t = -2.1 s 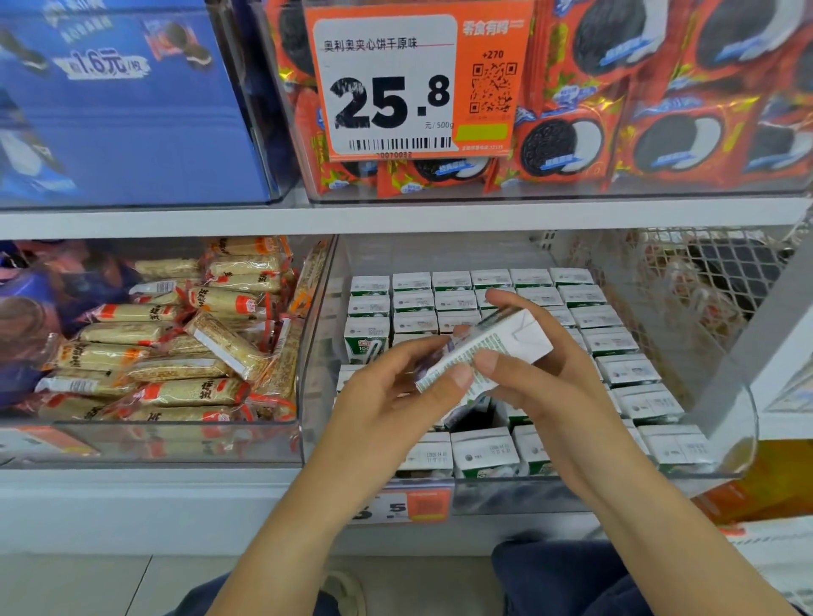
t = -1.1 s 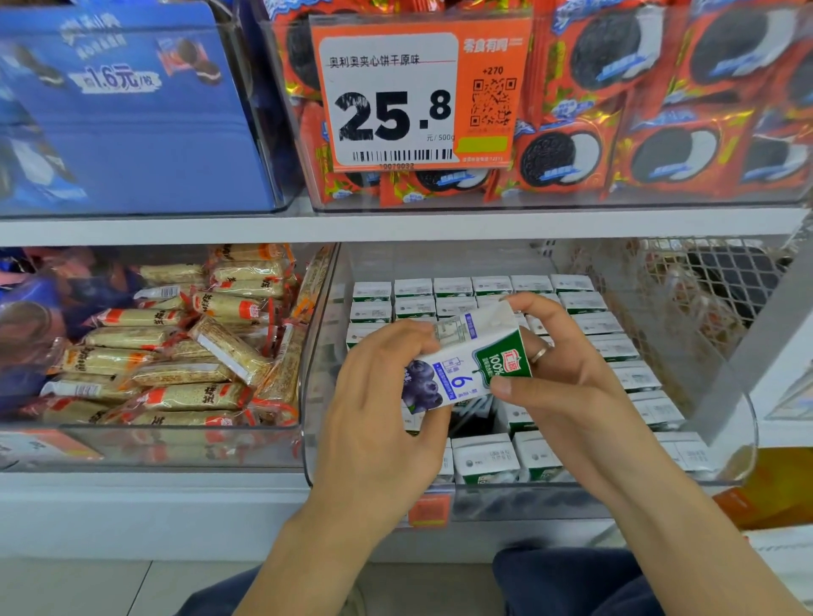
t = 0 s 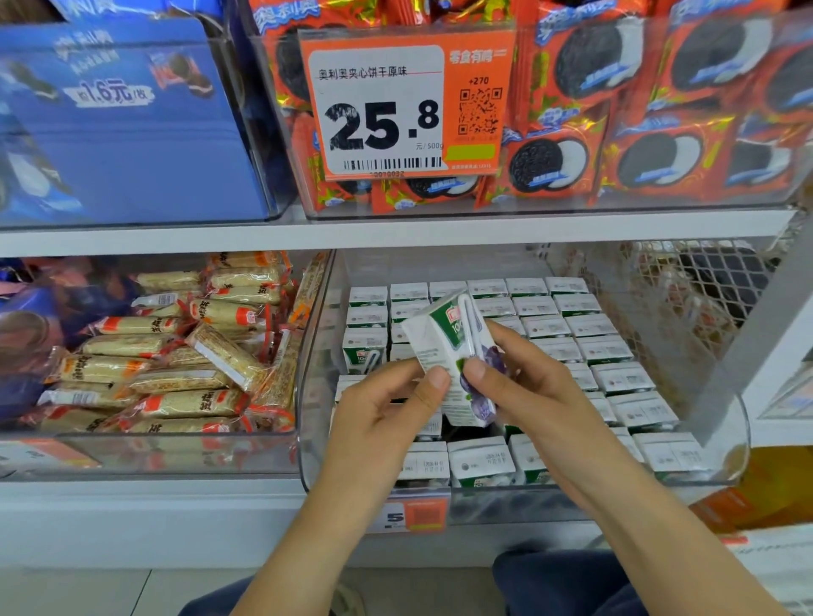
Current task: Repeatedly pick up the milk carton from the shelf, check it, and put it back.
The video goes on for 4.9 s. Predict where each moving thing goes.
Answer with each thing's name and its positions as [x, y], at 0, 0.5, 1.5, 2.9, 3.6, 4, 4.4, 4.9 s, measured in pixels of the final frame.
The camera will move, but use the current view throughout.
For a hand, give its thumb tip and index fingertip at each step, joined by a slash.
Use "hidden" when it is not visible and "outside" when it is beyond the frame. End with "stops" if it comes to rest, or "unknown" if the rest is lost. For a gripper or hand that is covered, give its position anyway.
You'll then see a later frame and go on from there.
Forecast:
small blueberry-print drink carton: [455, 358] [475, 365] [477, 389] [430, 418] stops
small blueberry-print drink carton: hidden hidden [520, 380] [463, 385] [510, 351] [469, 364] [462, 368] [460, 339]
left hand: [446, 376]/[467, 358] [446, 374]/[444, 325] [493, 404]/[478, 346] [456, 400]/[445, 367] [458, 347]/[455, 317] [495, 414]/[486, 318] [476, 416]/[481, 331] [479, 396]/[453, 327]
right hand: [467, 370]/[444, 325] [448, 400]/[469, 311] [530, 394]/[520, 355] [451, 395]/[450, 358] [536, 309]/[521, 327] [494, 326]/[476, 338] [485, 331]/[469, 343] [487, 365]/[460, 321]

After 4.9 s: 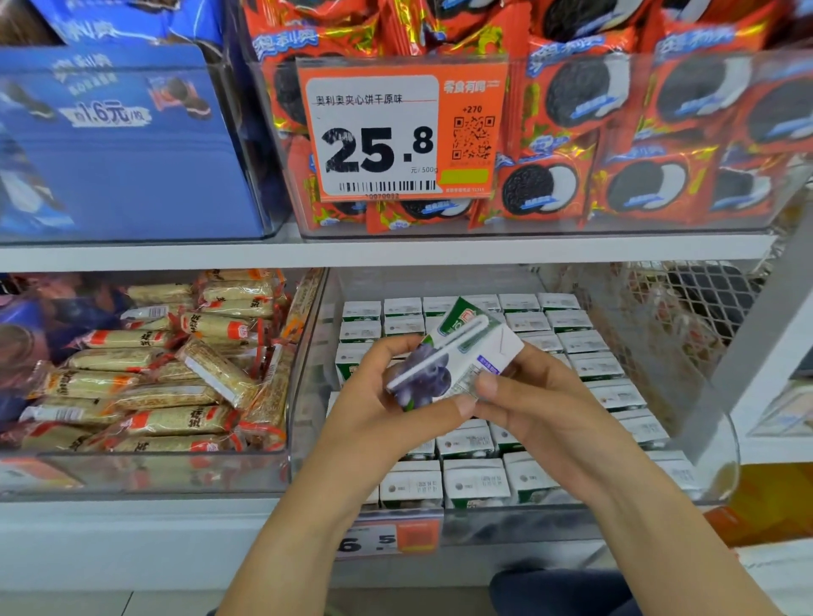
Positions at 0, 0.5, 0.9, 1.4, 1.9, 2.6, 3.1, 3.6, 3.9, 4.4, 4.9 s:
small blueberry-print drink carton: [453, 358] [472, 364] [469, 365] [453, 355] [473, 374] [458, 358] [470, 347] [458, 351] [480, 380] [469, 357] [467, 375]
left hand: [472, 417]/[446, 346] [481, 424]/[464, 356] [487, 422]/[458, 349] [427, 356]/[459, 351] [444, 352]/[487, 380] [400, 340]/[458, 362] [387, 329]/[458, 345] [457, 388]/[440, 351] [424, 406]/[465, 356] [440, 379]/[422, 318] [432, 407]/[400, 357]
right hand: [480, 385]/[453, 340] [470, 404]/[459, 334] [458, 412]/[458, 337] [486, 362]/[475, 327] [500, 350]/[487, 320] [498, 334]/[487, 336] [507, 333]/[487, 340] [506, 334]/[494, 316] [509, 332]/[473, 355] [503, 350]/[495, 313] [466, 375]/[456, 323]

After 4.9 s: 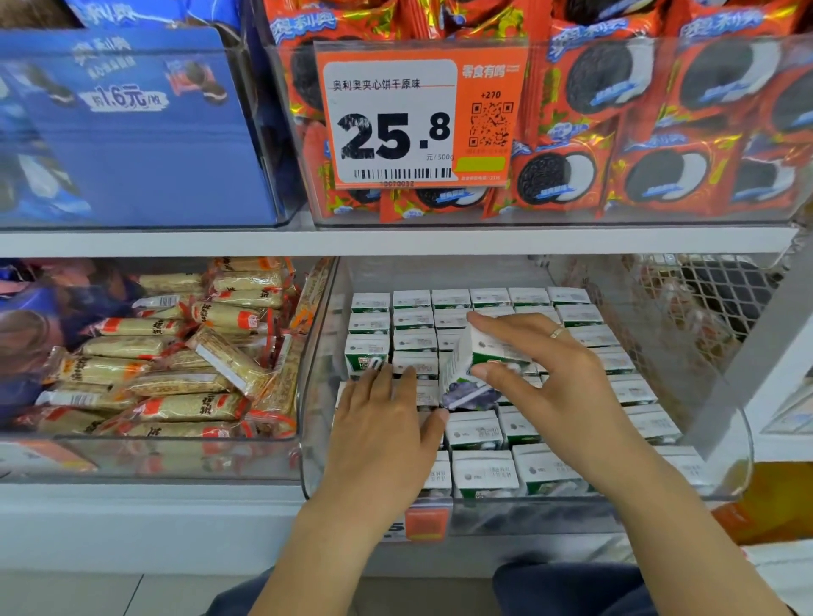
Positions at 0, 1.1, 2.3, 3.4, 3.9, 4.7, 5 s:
small blueberry-print drink carton: [478, 366] [463, 393] stops
small blueberry-print drink carton: hidden [454, 362] [493, 351] [452, 370] [438, 356] [442, 357] [438, 364]
left hand: [442, 398]/[409, 348] [440, 400]/[410, 350] [436, 390]/[408, 339] [485, 402]/[456, 342] [474, 381]/[445, 330] [475, 384]/[429, 291] [470, 378]/[439, 311]
right hand: [476, 366]/[467, 314] [454, 378]/[442, 361] [533, 305]/[514, 314] [495, 331]/[461, 345] [474, 364]/[446, 340] [467, 376]/[451, 336] [483, 360]/[468, 329]

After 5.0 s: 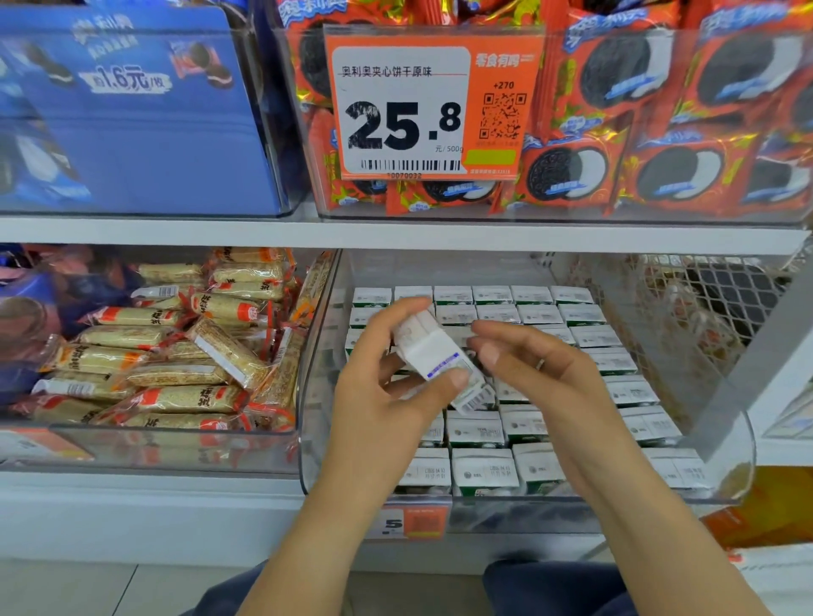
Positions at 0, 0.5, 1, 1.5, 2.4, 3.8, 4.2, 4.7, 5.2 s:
small blueberry-print drink carton: [441, 361] [465, 348] [474, 353] [476, 374] [444, 372] [479, 338] [461, 357] [448, 350] [448, 350]
small blueberry-print drink carton: [456, 336] [456, 336] [456, 336] [456, 336] [456, 336] [456, 336] [456, 336] [456, 336] [451, 312]
left hand: [473, 375]/[444, 307] [467, 370]/[429, 290] [460, 390]/[443, 324] [455, 406]/[471, 340] [465, 357]/[428, 313] [441, 398]/[410, 348] stops
right hand: [487, 358]/[472, 326] [492, 352]/[465, 340] [492, 364]/[497, 305] [427, 418]/[465, 319] [483, 351]/[460, 376] [486, 332]/[489, 297] [462, 365]/[457, 324] [464, 337]/[460, 317] [443, 341]/[450, 317]

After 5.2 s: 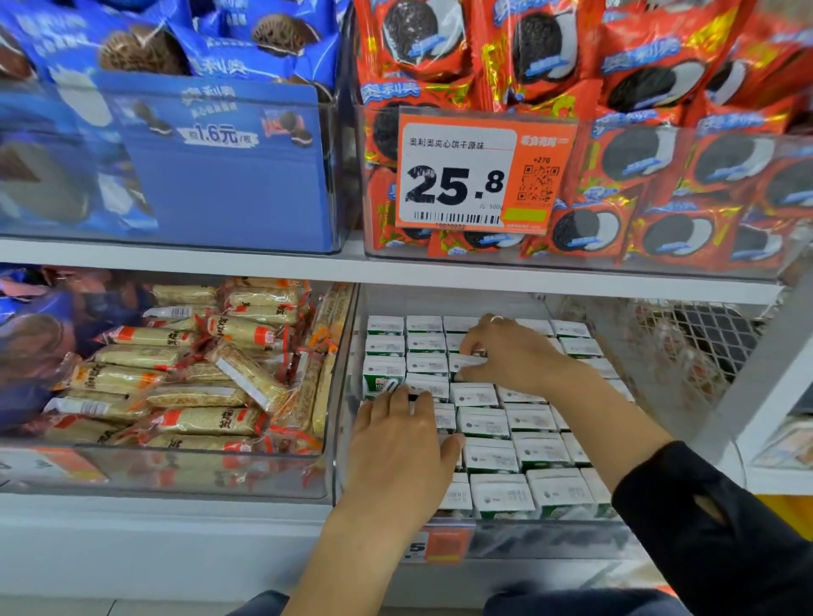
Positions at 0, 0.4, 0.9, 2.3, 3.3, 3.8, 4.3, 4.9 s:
small blueberry-print drink carton: [465, 343] [513, 367] [497, 401] [504, 405] [498, 381] [503, 385] [488, 394] [504, 402]
left hand: [458, 422]/[425, 373] [471, 398]/[445, 351] [515, 441]/[497, 369] [529, 407]/[511, 383] [483, 396]/[485, 370] [463, 388]/[481, 381] [518, 432]/[476, 363] [483, 380]/[507, 406]
right hand: [454, 369]/[460, 346] [538, 337]/[538, 340] [522, 367]/[504, 374] [534, 380]/[504, 362] [542, 363]/[521, 353] [539, 373]/[530, 375] [503, 375]/[507, 377] [526, 379]/[499, 379]

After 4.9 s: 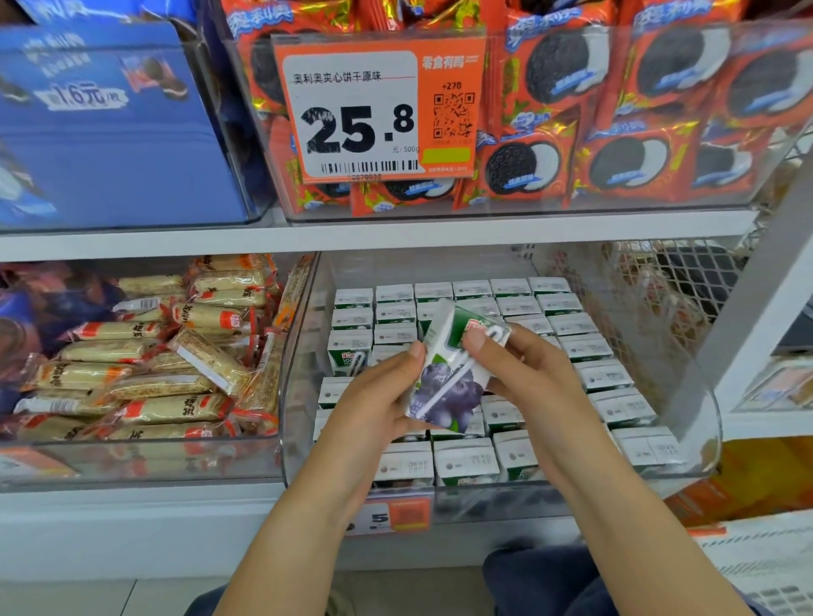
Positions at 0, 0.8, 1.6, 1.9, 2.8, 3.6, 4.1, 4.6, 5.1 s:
small blueberry-print drink carton: [455, 366] [477, 366] [459, 346] [471, 349] [451, 315] [436, 314] [436, 314] hidden hidden
small blueberry-print drink carton: hidden hidden hidden hidden hidden [430, 296] [436, 298] [441, 293] [437, 336]
left hand: [429, 345]/[461, 370] [477, 403]/[464, 330] [440, 368]/[440, 333] [447, 376]/[437, 331] [422, 387]/[384, 335] [423, 387]/[385, 340] [421, 388]/[387, 342] [420, 384]/[388, 334] [425, 348]/[419, 327]
right hand: [470, 340]/[454, 342] [497, 314]/[465, 341] [497, 324]/[476, 332] [498, 337]/[483, 310] [448, 322]/[448, 271] [429, 315]/[431, 300] [424, 315]/[431, 294] [449, 272]/[456, 248] [472, 300]/[451, 309]

